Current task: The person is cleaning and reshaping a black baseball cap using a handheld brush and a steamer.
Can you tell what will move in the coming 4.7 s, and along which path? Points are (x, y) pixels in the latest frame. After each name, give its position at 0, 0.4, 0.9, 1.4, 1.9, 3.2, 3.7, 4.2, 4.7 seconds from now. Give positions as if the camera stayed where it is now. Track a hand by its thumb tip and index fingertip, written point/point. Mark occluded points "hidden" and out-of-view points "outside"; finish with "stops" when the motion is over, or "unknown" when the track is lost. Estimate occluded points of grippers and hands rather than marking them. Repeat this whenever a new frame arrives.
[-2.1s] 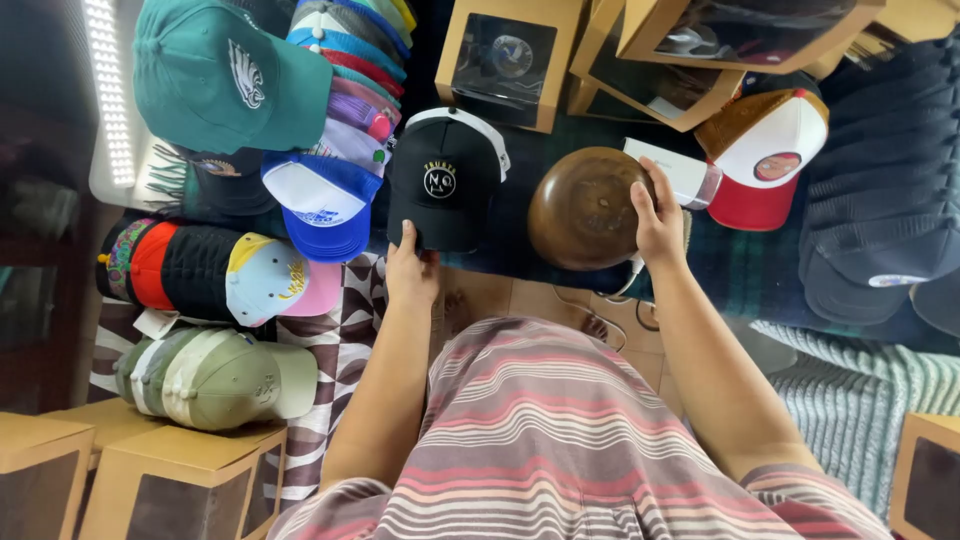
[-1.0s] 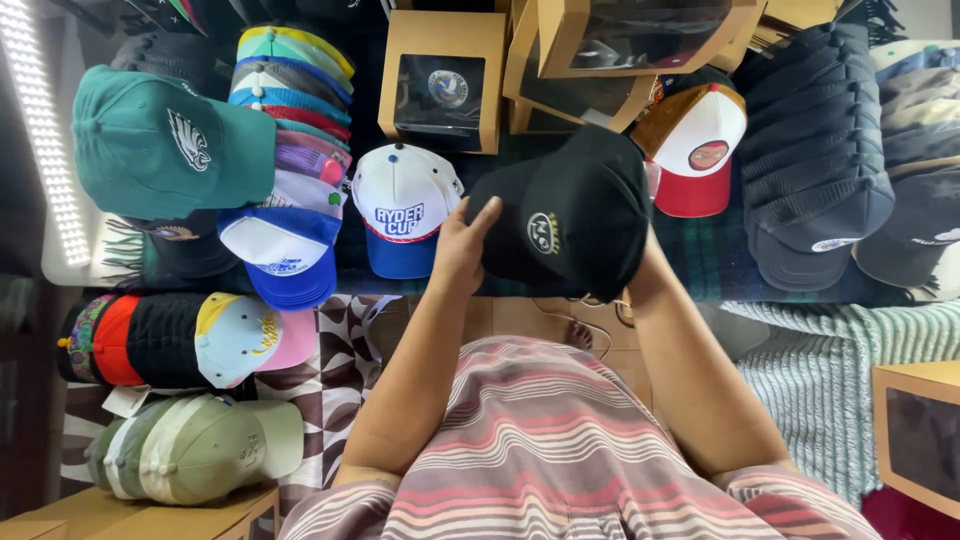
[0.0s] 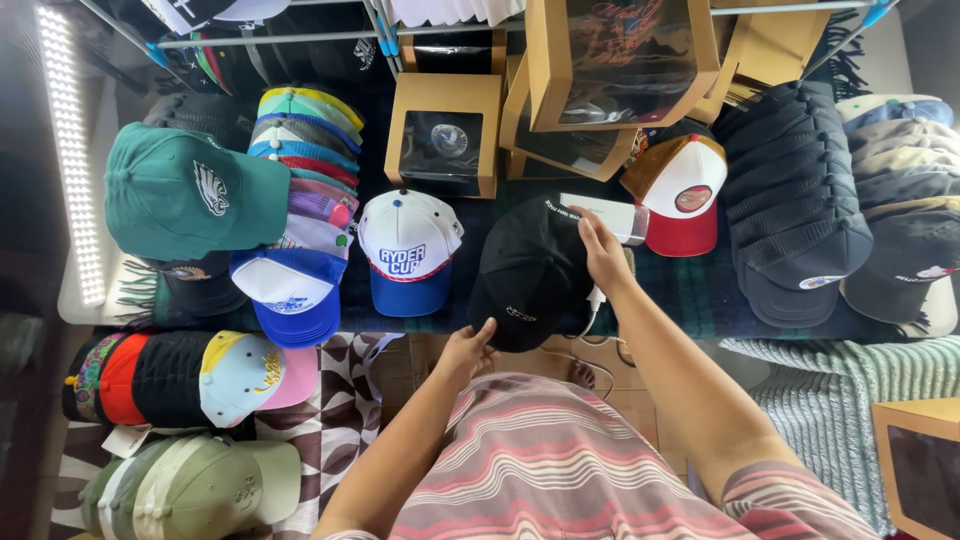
left hand: (495, 319)/(489, 329) (517, 332)/(487, 315) (522, 321)/(484, 291) (518, 240)/(498, 216) (528, 230)/(526, 207) (484, 228)/(504, 215) (484, 295)/(491, 309) (491, 311)/(495, 318) (487, 293)/(456, 265)
right hand: (583, 218)/(571, 205) (604, 211)/(590, 198) (596, 237)/(586, 219) (559, 225)/(563, 201) (559, 231)/(565, 206) (590, 239)/(580, 219) (584, 302)/(580, 300) (620, 299)/(640, 295) (662, 300)/(672, 263)

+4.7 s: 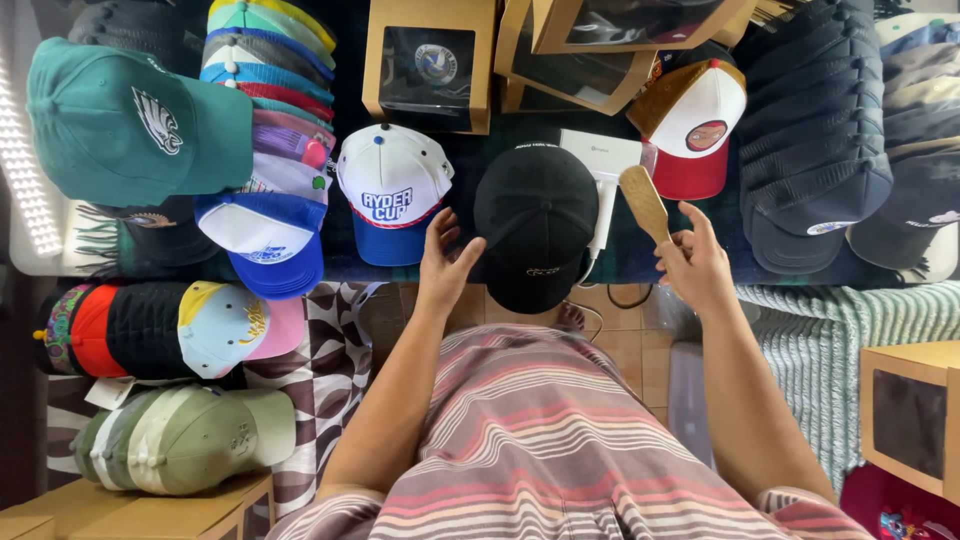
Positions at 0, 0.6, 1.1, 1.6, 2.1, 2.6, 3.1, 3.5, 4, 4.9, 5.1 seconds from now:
black baseball cap: (535, 225) (536, 230) (538, 225) (535, 227) (535, 229) (543, 230) (547, 249) (549, 221) (541, 226) (546, 237) (547, 239)
wooden bristle brush: (645, 206) (540, 167) (597, 145) (555, 194) (547, 144) (443, 192) (413, 258) (434, 163) (591, 179) (654, 216) (626, 288)
left hand: (483, 240)/(448, 209) (535, 242)/(474, 181) (534, 242)/(469, 186) (533, 239)/(471, 184) (530, 244)/(469, 190) (509, 271)/(479, 236) (503, 270)/(499, 262) (501, 274)/(497, 269) (499, 274)/(488, 265) (570, 179)/(567, 155) (570, 182)/(567, 159)
right hand: (670, 247)/(683, 207) (595, 198)/(590, 201) (630, 161)/(631, 160) (596, 235)/(593, 235) (587, 155)/(591, 151) (547, 170)/(508, 175) (457, 147)/(486, 133) (495, 144)/(486, 133) (631, 209)/(627, 188) (620, 255)/(620, 230) (616, 328)/(615, 307)

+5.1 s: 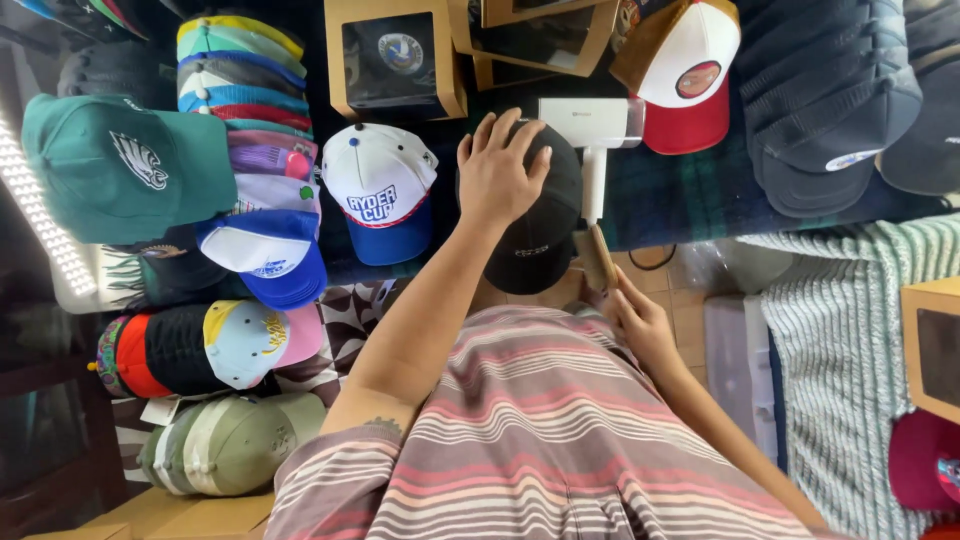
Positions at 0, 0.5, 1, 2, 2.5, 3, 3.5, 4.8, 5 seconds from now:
wooden bristle brush: (597, 261) (601, 196) (541, 91) (526, 145) (601, 203) (521, 102) (604, 243) (590, 189) (560, 289)
left hand: (546, 151)/(541, 125) (543, 152)/(539, 124) (507, 135)/(508, 106) (465, 152)/(472, 132) (493, 160)/(475, 129) (531, 168)/(509, 125) (530, 169)/(511, 128) (537, 183)/(540, 147) (541, 180)/(544, 145)
right hand: (621, 295)/(619, 273) (610, 231)/(615, 202) (573, 130)/(570, 94) (557, 177)/(553, 163) (619, 231)/(617, 208) (558, 108)/(538, 95) (626, 269)/(623, 246) (586, 225)/(601, 203) (556, 331)/(573, 303)

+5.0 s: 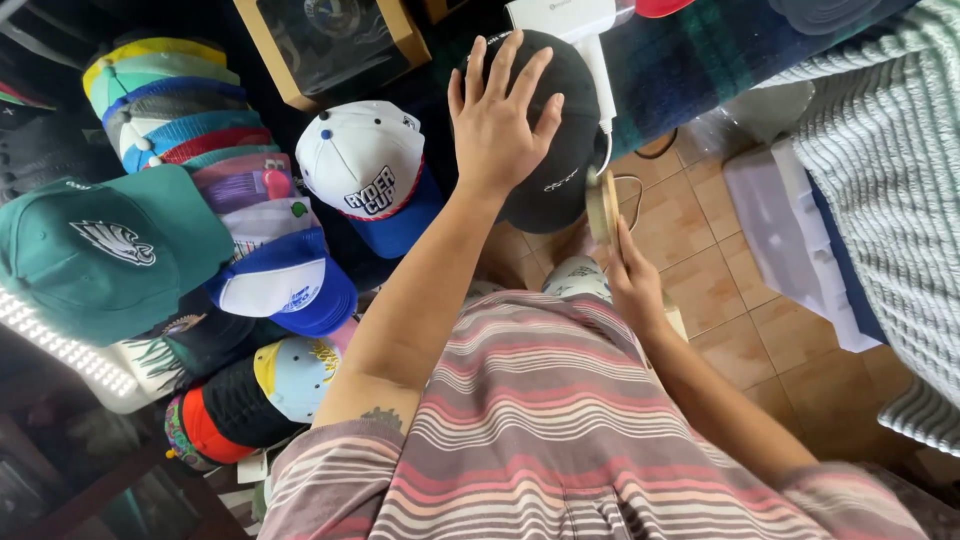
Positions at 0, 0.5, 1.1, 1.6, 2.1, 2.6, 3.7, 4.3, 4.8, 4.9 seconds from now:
black baseball cap: (549, 138) (547, 147) (543, 152) (519, 137) (516, 140) (525, 148) (530, 126) stops
wooden bristle brush: (603, 210) (613, 54) (561, 84) (625, 90) (543, 124) (449, 60) (509, 7) (507, 61) (520, 89) (577, 86)
left hand: (557, 96)/(548, 53) (552, 99)/(543, 56) (523, 84)/(522, 54) (539, 185)/(459, 117) (532, 184)/(457, 115) (514, 198)/(453, 152) (506, 198)/(498, 197) (525, 129)/(446, 116) (533, 134)/(447, 131) (533, 134)/(447, 131)
right hand: (615, 254)/(621, 219) (617, 108)/(636, 65) (584, 144)/(575, 104) (648, 148)/(640, 109) (581, 166)/(573, 158) (523, 72)/(473, 61) (569, 10)/outside (557, 53)/(531, 41) (576, 88)/(563, 79) (636, 98)/(643, 93)

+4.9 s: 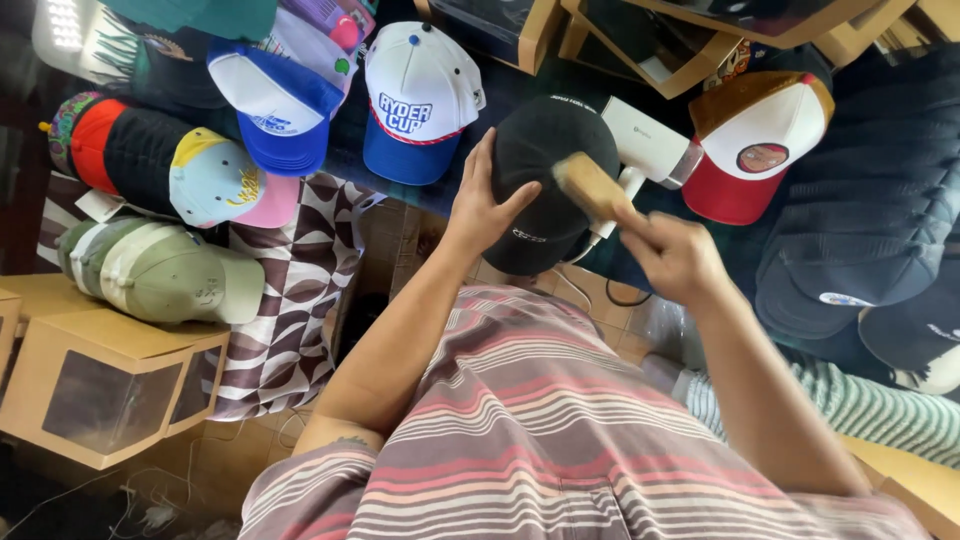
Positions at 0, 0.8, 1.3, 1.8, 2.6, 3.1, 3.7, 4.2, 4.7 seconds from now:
black baseball cap: (546, 185) (551, 183) (550, 196) (546, 194) (533, 204) (537, 213) stops
wooden bristle brush: (594, 189) (630, 235) (620, 115) (590, 248) (592, 233) (511, 285) (510, 295) (524, 267) (476, 218)
left hand: (538, 187)/(490, 126) (538, 184)/(493, 129) (592, 174)/(609, 140) (588, 176)/(612, 145) (583, 174)/(601, 141) (584, 175)/(600, 145) (583, 172)/(594, 140) (582, 171)/(593, 141) (584, 173)/(578, 152)
right hand: (619, 234)/(626, 236) (644, 276)/(651, 247) (640, 150)/(639, 120) (577, 276)/(595, 261) (561, 253)/(593, 246) (484, 314)/(517, 301) (489, 319)/(518, 312) (482, 288)/(517, 280) (479, 255)/(467, 213)

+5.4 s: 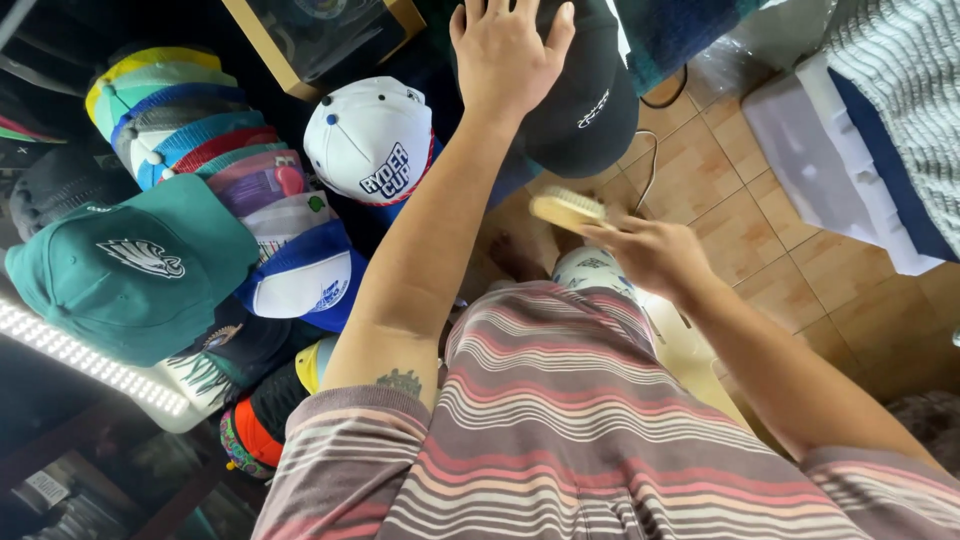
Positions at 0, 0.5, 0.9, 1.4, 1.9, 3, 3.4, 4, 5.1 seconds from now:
black baseball cap: (574, 84) (577, 81) (571, 81) (563, 79) (557, 89) (536, 87) (532, 87) (538, 99) (525, 80)
wooden bristle brush: (569, 212) (627, 183) (699, 109) (616, 24) (608, 130) outside outside (427, 63) outside
left hand: (564, 6)/outside (567, 11)/outside (559, 15)/outside (556, 15)/outside (569, 15)/outside (472, 86)/(454, 45) (482, 125)/(456, 94) (509, 154)/(461, 118) (505, 153)/(493, 140)
right hand: (627, 233)/(581, 221) (672, 206)/(637, 207) (703, 166)/(709, 149) (626, 80)/(639, 35) (618, 178)/(637, 132) (614, 31)/(591, 5) (559, 20)/(568, 10) (488, 58)/(454, 67) outside

